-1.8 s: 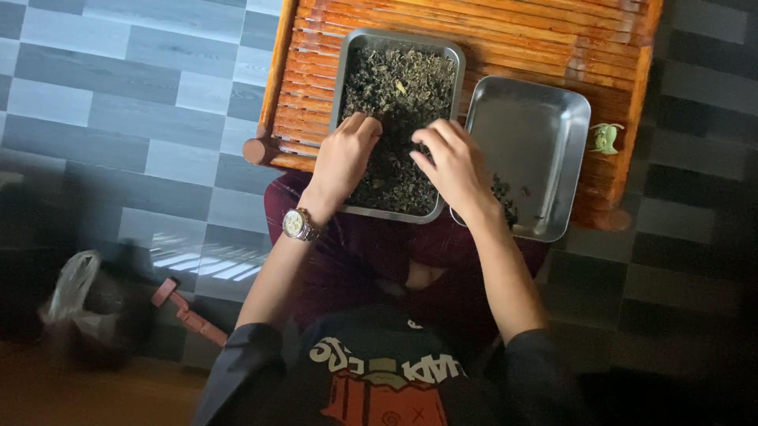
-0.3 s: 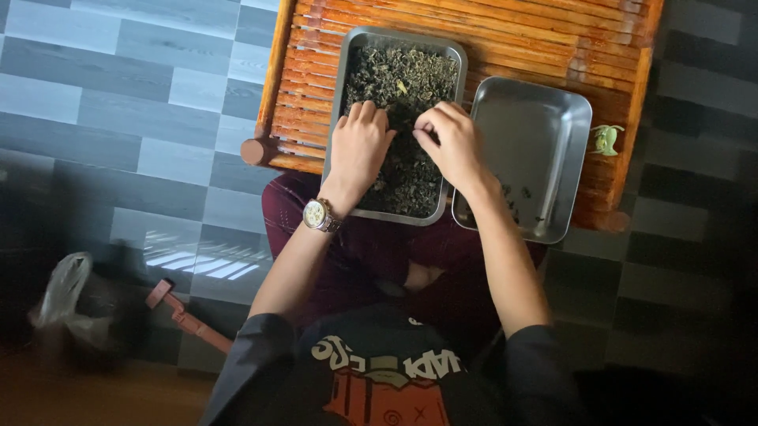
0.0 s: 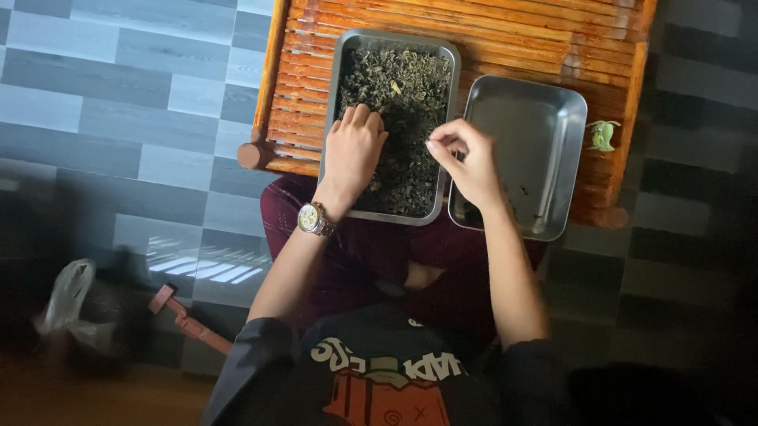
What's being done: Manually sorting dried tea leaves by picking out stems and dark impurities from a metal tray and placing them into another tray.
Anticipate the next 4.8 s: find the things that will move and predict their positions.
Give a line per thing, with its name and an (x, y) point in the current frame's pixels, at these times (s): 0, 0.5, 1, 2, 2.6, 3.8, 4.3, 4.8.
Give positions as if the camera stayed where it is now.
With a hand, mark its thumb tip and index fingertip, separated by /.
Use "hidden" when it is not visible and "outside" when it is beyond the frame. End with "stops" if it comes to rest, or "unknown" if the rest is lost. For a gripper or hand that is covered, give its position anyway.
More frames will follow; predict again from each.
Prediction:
small dark tea piece: (428, 141) (467, 176) hidden hidden hidden hidden hidden hidden
dried tea leaf with stem: hidden hidden hidden (398, 161) (415, 188) (413, 185) (420, 186) (423, 195)
left hand: (387, 138)/(374, 132) (384, 137)/(376, 135) (388, 143)/(378, 134) (397, 155)/(396, 158) (411, 189)/(409, 188) (403, 174)/(405, 177) (413, 184)/(412, 184) (416, 185)/(416, 186)
right hand: (428, 142)/(430, 136) (477, 174)/(477, 168) (519, 199)/(523, 198) (459, 199)/(463, 196) (419, 189)/(421, 188) (418, 195)/(419, 188) (422, 191)/(424, 187) (427, 193)/(430, 197)

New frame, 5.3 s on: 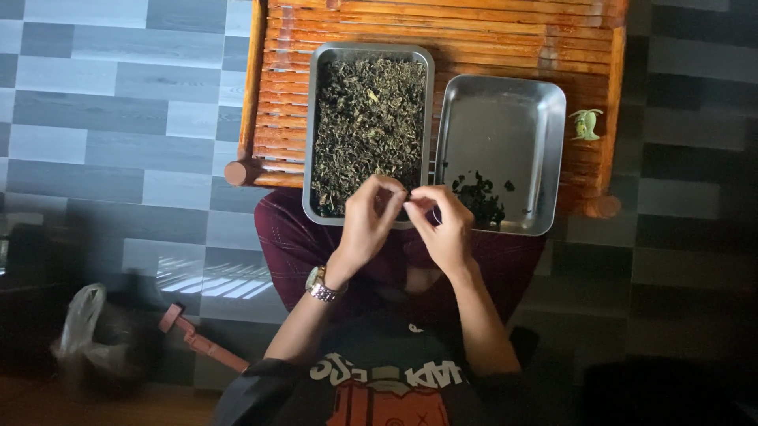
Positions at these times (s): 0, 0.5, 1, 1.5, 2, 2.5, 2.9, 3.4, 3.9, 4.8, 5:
dried tea leaf with stem: (407, 198) (443, 206) (491, 205) hidden hidden hidden hidden hidden hidden hidden hidden
small dark tea piece: hidden hidden hidden hidden (414, 206) (454, 190) hidden hidden hidden hidden hidden
thin tea stem: hidden hidden hidden hidden hidden hidden hidden hidden (434, 201) (490, 200) (493, 196)
left hand: (402, 192)/(400, 192) (435, 209)/(435, 203) (396, 156)/(389, 146) (392, 146)/(389, 143) (402, 204)/(401, 200) (400, 171)/(399, 162) (393, 144)/(385, 129) (387, 137)/(386, 132) (425, 203)/(429, 204) (384, 105)/(392, 93) (382, 108)/(394, 90)
right hand: (407, 200)/(412, 195) (451, 205)/(454, 203) (493, 205)/(499, 205) (485, 209)/(489, 209) (425, 202)/(428, 200) (452, 190)/(459, 194) (485, 191)/(496, 194) (475, 195)/(483, 197) (438, 203)/(439, 203) (495, 204)/(500, 201) (496, 202)/(501, 198)

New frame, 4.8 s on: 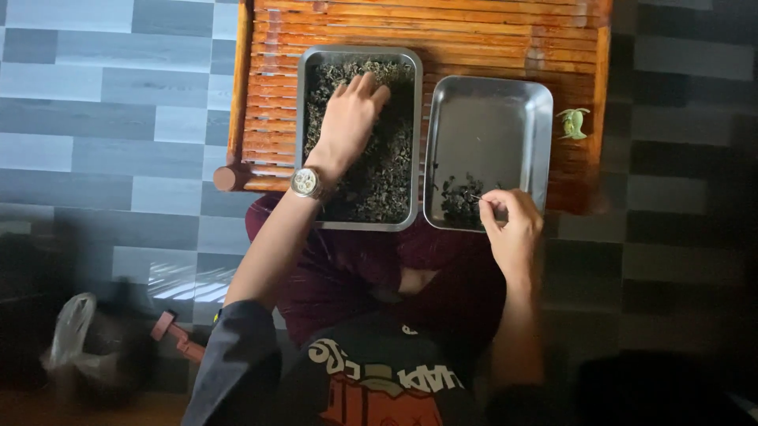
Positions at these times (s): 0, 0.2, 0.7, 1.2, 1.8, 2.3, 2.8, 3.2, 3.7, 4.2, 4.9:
small dark tea piece: hidden hidden hidden (371, 110) (419, 208) (469, 209) hidden hidden hidden hidden hidden
left hand: (372, 106)/(380, 94) (370, 110)/(382, 91) (373, 106)/(379, 92) (367, 114)/(370, 108) (413, 208)/(413, 205) (384, 162)/(383, 158) (387, 157)/(390, 124) (376, 184)/(379, 163) (371, 192)/(372, 181) (370, 198)/(369, 188) (370, 198)/(370, 190)
right hand: (485, 203)/(489, 199) (486, 201)/(490, 196) (490, 201)/(496, 196) (483, 203)/(485, 200) (422, 209)/(426, 206) (469, 207)/(472, 209) (484, 214)/(489, 217) (474, 213)/(478, 214) (409, 162)/(410, 152) (395, 118)/(392, 112) (373, 139)/(373, 130)

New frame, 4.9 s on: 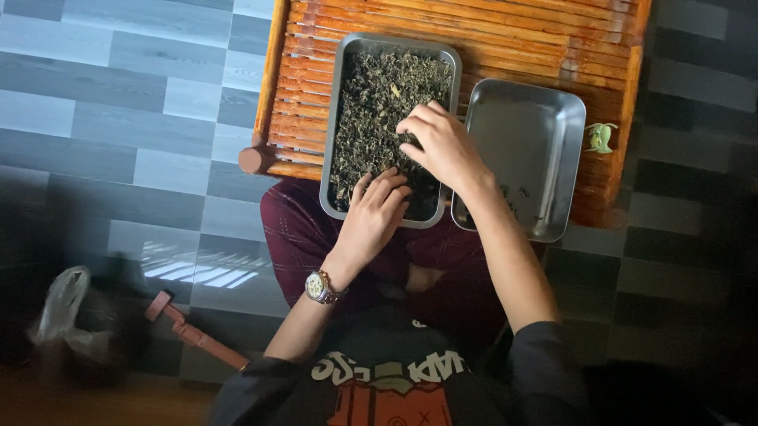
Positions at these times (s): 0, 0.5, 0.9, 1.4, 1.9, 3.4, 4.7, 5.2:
small dark tea piece: hidden hidden hidden (382, 134) (413, 147) hidden hidden hidden
left hand: (405, 200)/(407, 192) (407, 203)/(408, 193) (406, 206)/(407, 194) (406, 206)/(408, 196) (406, 207)/(407, 197) (374, 180)/(378, 174) (388, 194)/(389, 184) (380, 194)/(381, 179)
right hand: (406, 139)/(406, 131) (399, 140)/(393, 136) (396, 138)/(390, 138) (396, 135)/(391, 136) (418, 150)/(416, 146) (454, 167)/(456, 165) (491, 205)/(495, 204) (483, 208)/(488, 206)

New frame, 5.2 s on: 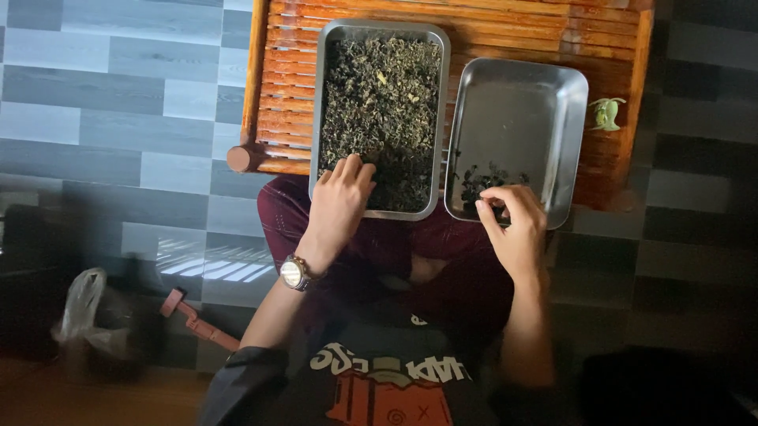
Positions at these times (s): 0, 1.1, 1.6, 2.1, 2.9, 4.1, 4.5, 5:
small dark tea piece: hidden (385, 198) (394, 210) (494, 189) hidden hidden hidden hidden
left hand: (372, 186)/(371, 171) (384, 203)/(382, 197) (394, 210)/(391, 207) (347, 188)/(342, 190) (378, 194)/(382, 196) (378, 195)/(378, 189) (377, 193)/(376, 189) (378, 196)/(382, 196)
right hand: (479, 197)/(484, 195) (412, 211)/(412, 205) (396, 212)/(397, 210) (498, 188)/(498, 190) (497, 207)/(502, 204) (492, 211)/(498, 209) (448, 207)/(450, 205) (390, 193)/(392, 190)

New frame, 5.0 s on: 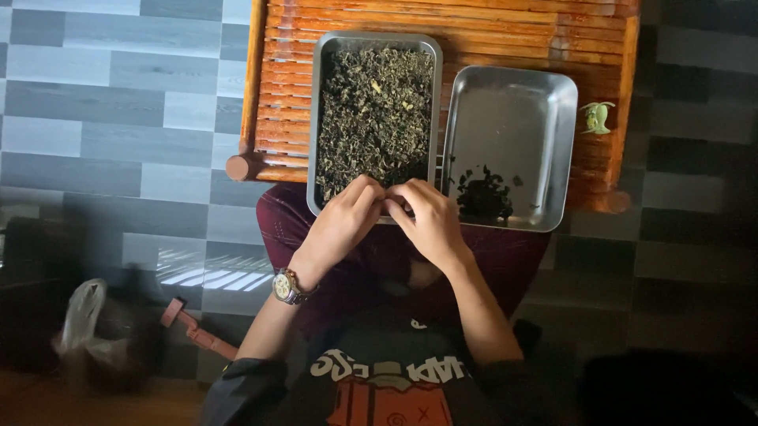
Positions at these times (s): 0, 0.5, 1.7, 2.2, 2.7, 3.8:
left hand: (377, 201)/(381, 200) (387, 197)/(391, 191) (328, 57)/(336, 56) (340, 34)/(340, 37) (316, 68)/(323, 71) (314, 43)/(326, 40)
right hand: (389, 198)/(390, 195) (411, 200)/(410, 195) (491, 193)/(495, 186) (484, 195)/(488, 187) (478, 195)/(482, 188) (475, 197)/(479, 189)

